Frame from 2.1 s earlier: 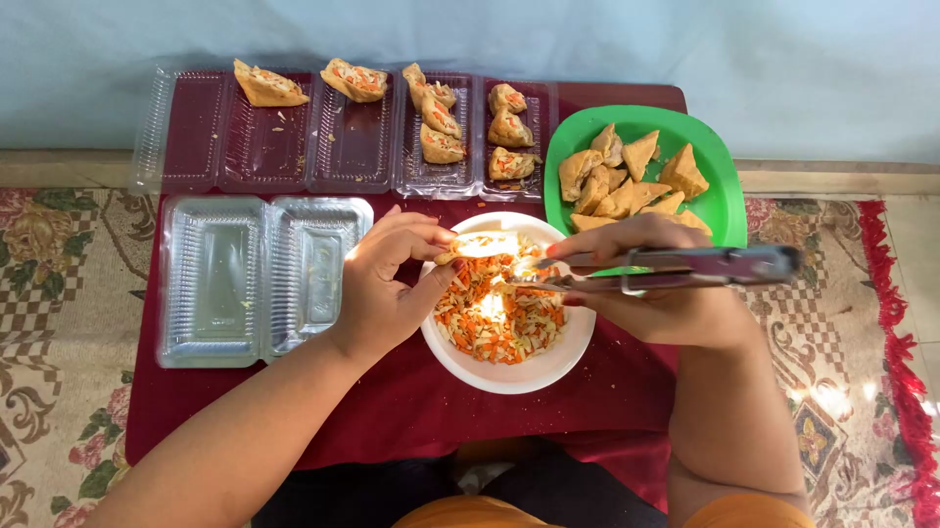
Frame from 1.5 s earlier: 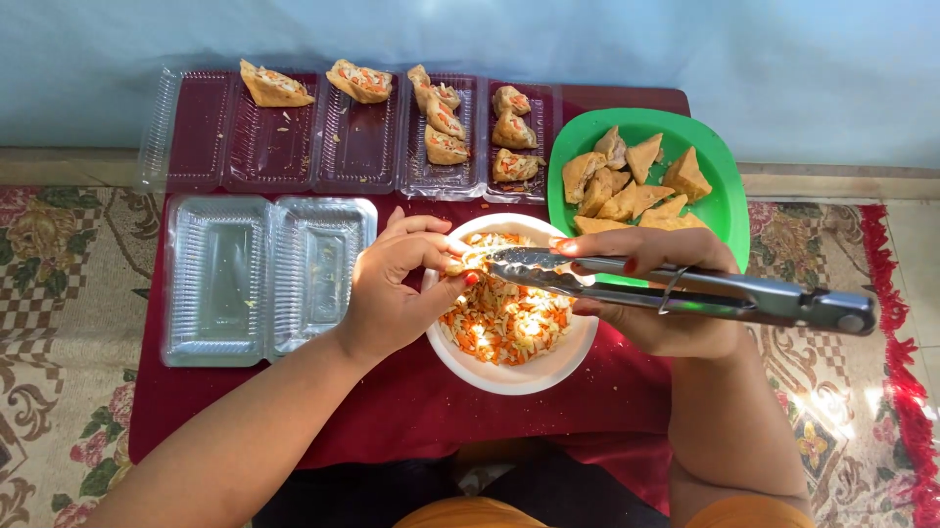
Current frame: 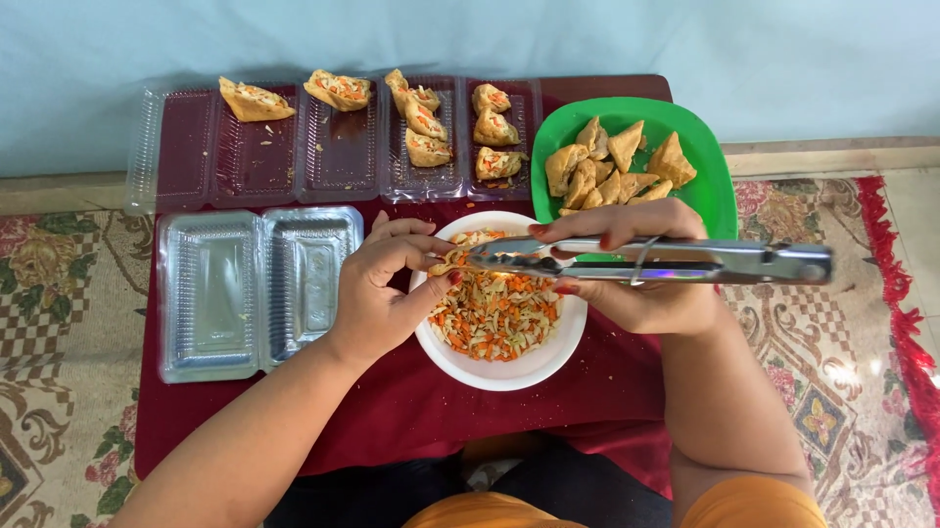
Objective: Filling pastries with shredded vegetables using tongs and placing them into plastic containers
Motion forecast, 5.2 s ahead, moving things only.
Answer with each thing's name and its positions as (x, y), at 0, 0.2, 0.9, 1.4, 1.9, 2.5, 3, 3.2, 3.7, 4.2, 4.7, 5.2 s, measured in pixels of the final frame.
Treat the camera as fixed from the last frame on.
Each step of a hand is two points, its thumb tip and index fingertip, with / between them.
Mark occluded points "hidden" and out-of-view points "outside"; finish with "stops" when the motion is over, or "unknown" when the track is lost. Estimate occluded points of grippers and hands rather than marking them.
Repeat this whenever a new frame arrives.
metal tongs: (643, 260) (649, 260) (680, 234) (629, 252) (609, 284) (654, 263) (592, 296) (626, 295) (584, 303) (604, 279) (662, 239) (655, 244)
triangular fried pastry: (461, 258) (463, 258) (462, 247) (460, 238) (459, 239) (460, 254) (466, 250) (465, 249) (468, 250) (466, 250) (462, 261) (463, 261)
left hand: (453, 276)/(435, 277) (453, 275)/(434, 276) (444, 266)/(424, 266) (436, 256)/(419, 256) (437, 256)/(420, 259) (450, 272)/(434, 277) (441, 266)/(427, 275) (439, 275)/(419, 275) (440, 274)/(422, 275) (446, 266)/(427, 272) (447, 278)/(426, 281) (452, 279)/(429, 286)
right hand: (569, 287)/(617, 242) (570, 282)/(620, 241) (602, 271)/(643, 227) (557, 287)/(576, 250) (535, 300)/(558, 284) (567, 293)/(617, 252) (534, 323)/(541, 299) (572, 321)/(549, 289) (544, 328)/(522, 290) (542, 305)/(542, 282) (581, 282)/(625, 226) (574, 289)/(604, 236)

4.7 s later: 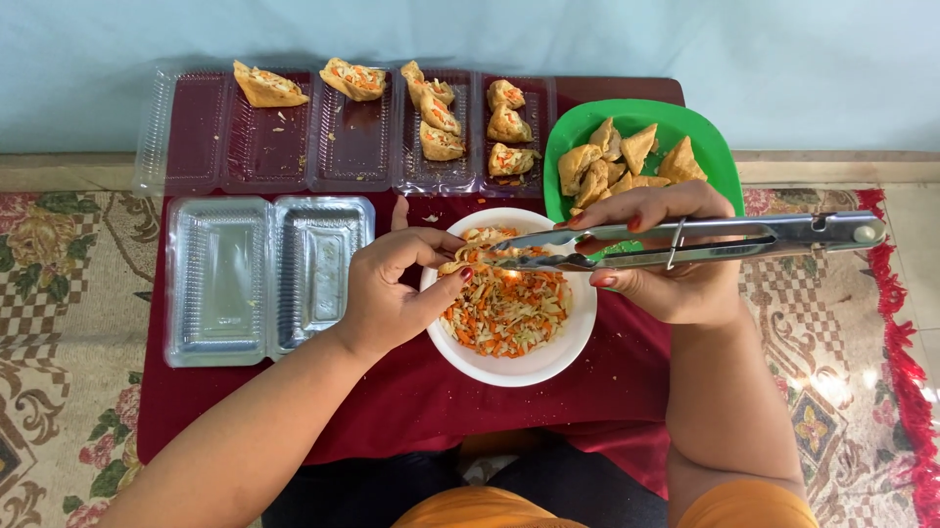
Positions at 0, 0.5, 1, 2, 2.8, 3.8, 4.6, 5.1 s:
metal tongs: (683, 242) (676, 246) (651, 264) (620, 311) (707, 271) (709, 268) (577, 325) (707, 272)
right hand: (599, 282)/(646, 228) (592, 288)/(626, 237) (578, 297)/(603, 250) (576, 333)/(552, 304) (617, 302)/(658, 272) (619, 302)/(652, 260) (551, 339)/(526, 319) (611, 306)/(649, 272)

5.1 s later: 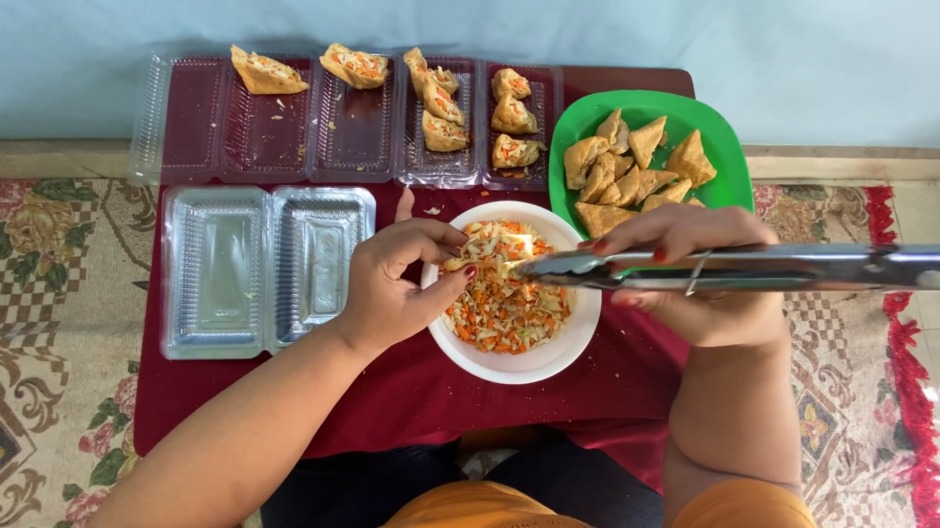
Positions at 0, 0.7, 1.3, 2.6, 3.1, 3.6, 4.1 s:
metal tongs: (720, 268) (670, 272) (685, 269) (706, 321) (634, 239) (624, 251) (688, 318)
triangular fried pastry: (488, 251) (479, 255) (475, 255) (487, 266) (475, 256) (481, 278) (477, 274)
left hand: (466, 269)/(443, 271) (469, 272)/(437, 278) (468, 273)/(447, 274) (453, 279)/(443, 270) (455, 274)/(434, 274) (460, 294)/(444, 289) (458, 287)/(439, 292)
right hand: (618, 302)/(659, 267) (582, 297)/(616, 264) (594, 298)/(637, 272) (644, 324)/(710, 303) (612, 238)/(645, 219) (596, 252)/(632, 225) (606, 339)/(667, 290)

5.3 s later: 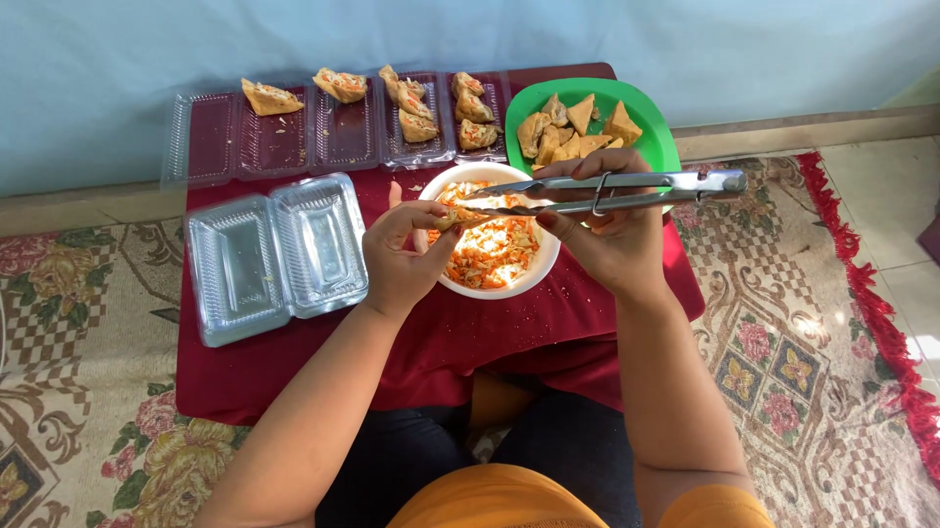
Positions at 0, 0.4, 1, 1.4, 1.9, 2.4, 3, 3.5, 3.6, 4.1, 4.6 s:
metal tongs: (599, 192) (590, 195) (597, 169) (630, 180) (553, 232) (553, 244) (596, 239) (595, 198) (602, 197) (560, 258) (566, 263)
left hand: (458, 227)/(445, 227) (457, 228)/(443, 229) (461, 229)/(442, 231) (457, 229)/(438, 228) (443, 217)/(426, 214) (449, 217)/(430, 215) (445, 211)/(427, 216) (451, 216)/(431, 220) stops
right hand: (540, 209)/(584, 174) (535, 215)/(578, 178) (572, 171)/(598, 160) (602, 183)/(631, 162) (512, 242)/(522, 214) (514, 264)/(517, 231) (539, 250)/(558, 229) (539, 210)/(575, 177) (545, 205)/(581, 173) (511, 243)/(551, 233) (514, 250)/(555, 240)

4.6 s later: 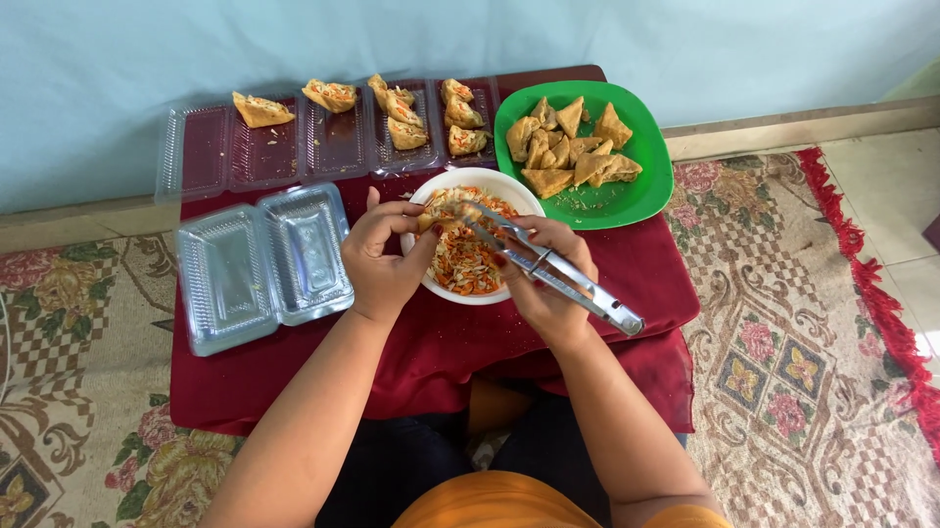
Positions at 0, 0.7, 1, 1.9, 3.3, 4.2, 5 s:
metal tongs: (549, 267) (578, 251) (562, 248) (564, 241) (576, 205) (561, 228) (578, 217)
right hand: (498, 255)/(538, 245) (531, 244)/(569, 229) (510, 246)/(548, 226) (513, 253)/(531, 229) (518, 214)/(546, 181) (500, 243)/(512, 216) (526, 227)/(543, 196)

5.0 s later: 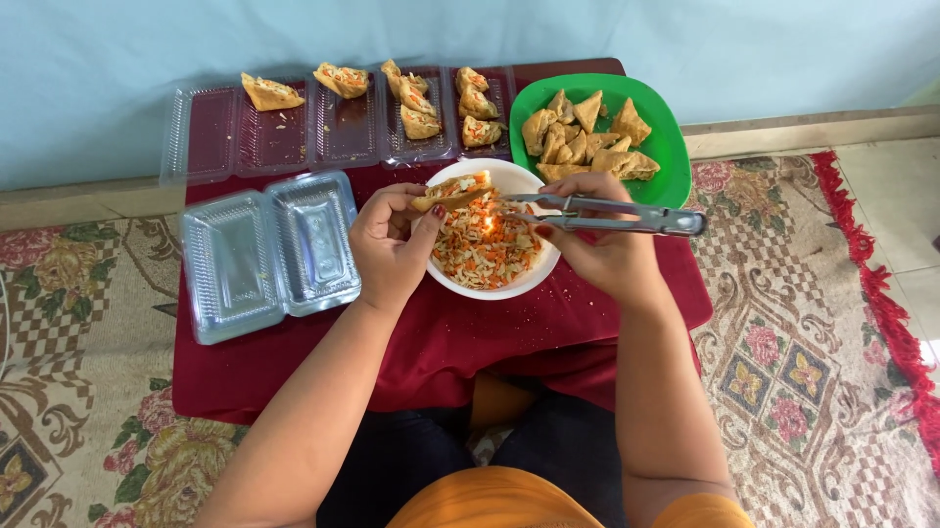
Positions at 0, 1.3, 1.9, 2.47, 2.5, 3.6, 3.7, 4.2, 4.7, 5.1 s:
metal tongs: (599, 214) (633, 214) (597, 208) (596, 207) (600, 207) (552, 237) (556, 241) (534, 240) (624, 239) (588, 213)
right hand: (544, 223)/(564, 191) (611, 226)/(694, 166) (570, 222)/(705, 167) (599, 214)/(718, 175) (605, 214)/(722, 178) (522, 249)/(557, 227) (528, 251)/(562, 230) (508, 240)/(531, 224) (588, 243)/(635, 227) (560, 225)/(615, 197)

